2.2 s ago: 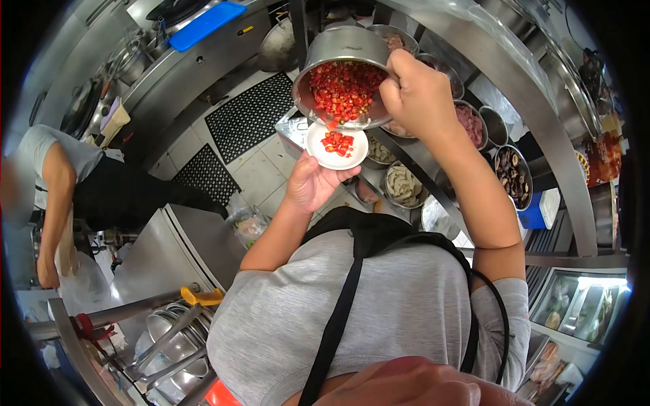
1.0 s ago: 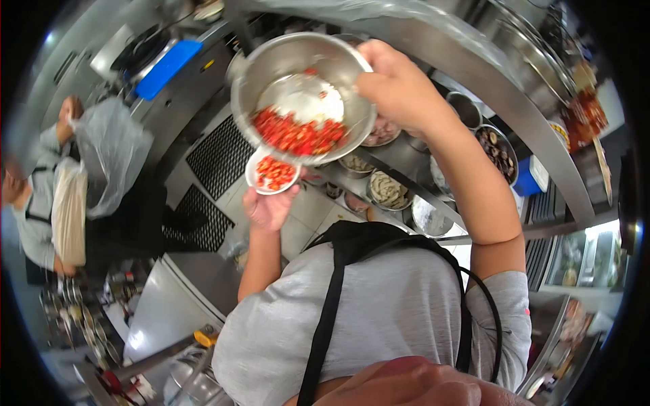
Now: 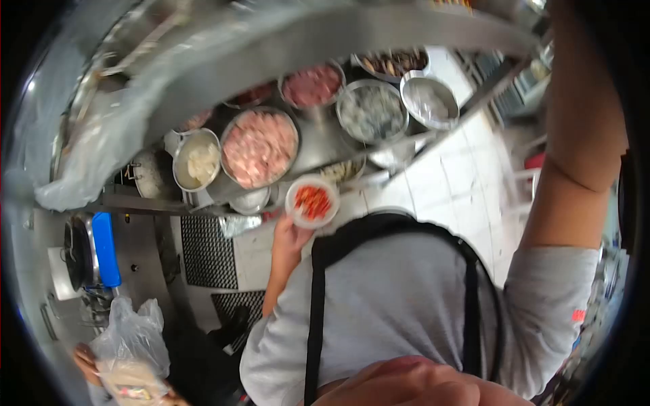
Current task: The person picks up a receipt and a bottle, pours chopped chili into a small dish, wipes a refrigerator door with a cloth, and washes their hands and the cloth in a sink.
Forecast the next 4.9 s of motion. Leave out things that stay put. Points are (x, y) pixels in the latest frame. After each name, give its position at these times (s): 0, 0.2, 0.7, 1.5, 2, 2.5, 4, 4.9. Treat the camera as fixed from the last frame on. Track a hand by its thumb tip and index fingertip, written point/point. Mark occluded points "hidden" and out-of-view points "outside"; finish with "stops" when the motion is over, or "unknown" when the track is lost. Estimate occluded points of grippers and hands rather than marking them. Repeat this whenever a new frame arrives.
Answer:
small white dish: (312, 202) (393, 186) (547, 207) (571, 280) (548, 347) (559, 358) (561, 379) (560, 381)
left hand: (306, 208)/(321, 185) (374, 188)/(395, 171) (552, 188)/(556, 210) (577, 272)/(568, 284) (547, 276)/(547, 271) (559, 304)/(559, 303) (572, 345)/(576, 340) (574, 351)/(578, 346)

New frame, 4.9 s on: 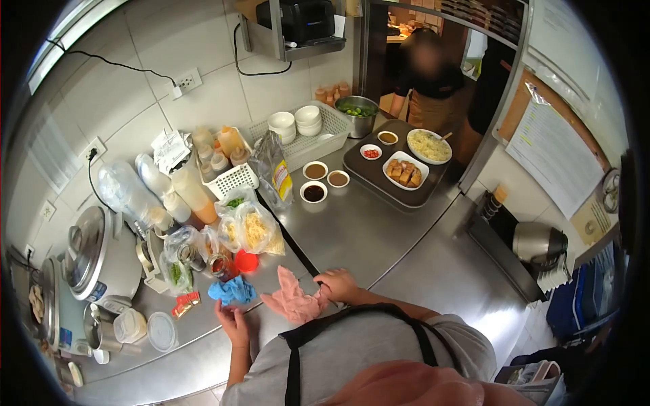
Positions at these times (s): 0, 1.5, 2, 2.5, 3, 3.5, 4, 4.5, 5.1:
pink cloth: (296, 299) (296, 299) (296, 299) (296, 299) (298, 297) (290, 299) (242, 338) (218, 351) (212, 350)
right hand: (324, 284)/(317, 279) (337, 280)/(333, 277) (335, 281)/(331, 279) (335, 283)/(332, 281) (335, 284)/(332, 281) (341, 286)/(339, 283) (350, 239)/(370, 225) (353, 257)/(376, 238) (379, 316)/(393, 308)

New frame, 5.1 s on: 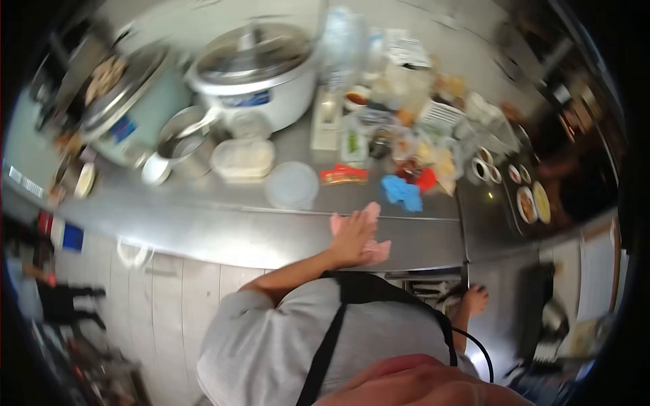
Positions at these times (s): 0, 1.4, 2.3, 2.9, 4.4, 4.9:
pink cloth: (362, 235) (384, 297) (138, 341) (73, 301) (21, 193) hidden
left hand: (370, 253)/(373, 222) (378, 290)/(383, 289) (122, 366)/(118, 355) (104, 352)/(106, 344) (54, 269)/(57, 270) (48, 258)/(51, 259)
right hand: (476, 285)/(484, 286) (422, 284)/(419, 272) (138, 322)/(132, 315) (64, 292)/(64, 297) (16, 197)/(16, 189) unknown

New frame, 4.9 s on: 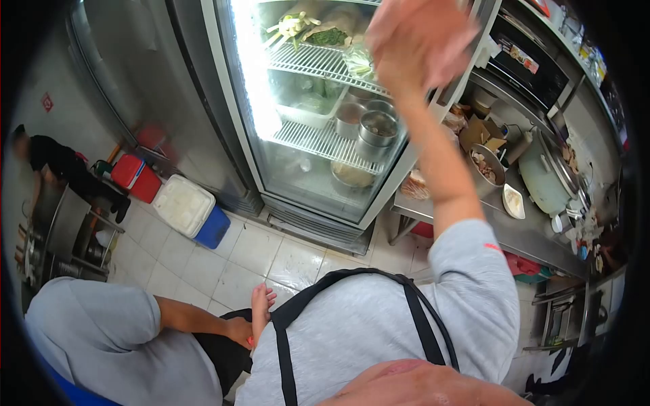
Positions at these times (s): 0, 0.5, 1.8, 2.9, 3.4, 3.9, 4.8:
pink cloth: (427, 36) hidden (418, 125) (449, 105) (492, 20) outside hidden

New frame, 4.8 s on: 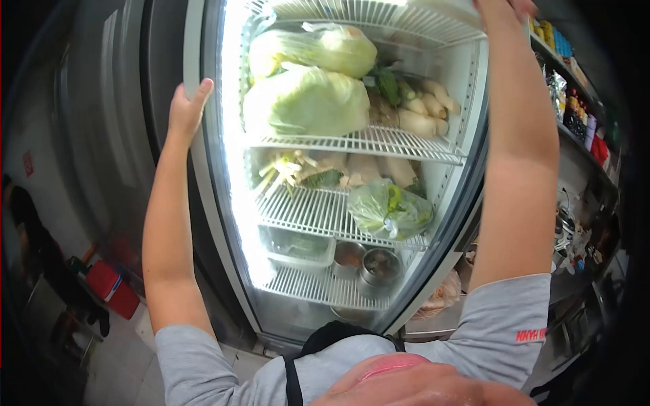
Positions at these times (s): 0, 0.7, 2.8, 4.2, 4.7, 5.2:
pink cloth: (520, 8) hidden (412, 169) (432, 263) (216, 198) (213, 177)
left hand: (211, 80)/(199, 85) (207, 80)/(198, 86) (146, 120)/(124, 115) (126, 121)/(108, 118) (130, 131)/(107, 122) (133, 131)/(115, 129)
right hand: outside outside (412, 92)/(458, 70) (416, 264)/(423, 260) (221, 200)/(228, 196) (202, 160)/(210, 155)

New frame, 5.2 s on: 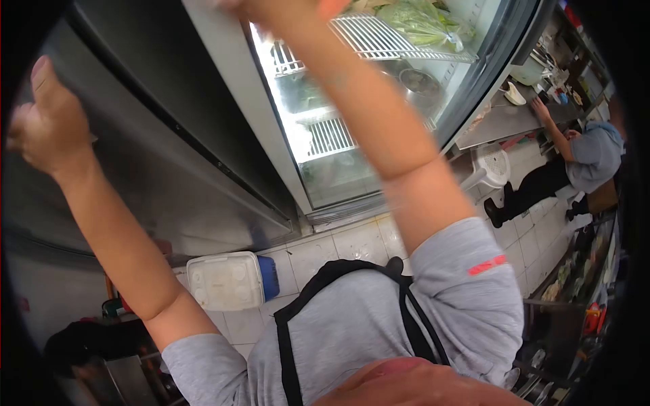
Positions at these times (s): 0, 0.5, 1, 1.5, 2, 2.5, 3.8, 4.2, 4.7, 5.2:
pink cloth: (249, 8) (447, 130) (418, 102) (356, 54) (451, 144) (417, 69) (424, 125) (375, 183) (262, 128) (311, 194)
right hand: outside (432, 102)/(423, 102) (218, 23)/outside (327, 48)/(343, 40) (450, 117)/(454, 118) (441, 91)/(438, 84) (415, 133)/(419, 130) (356, 160)/(364, 157) (260, 154)/(273, 133) (300, 177)/(292, 177)

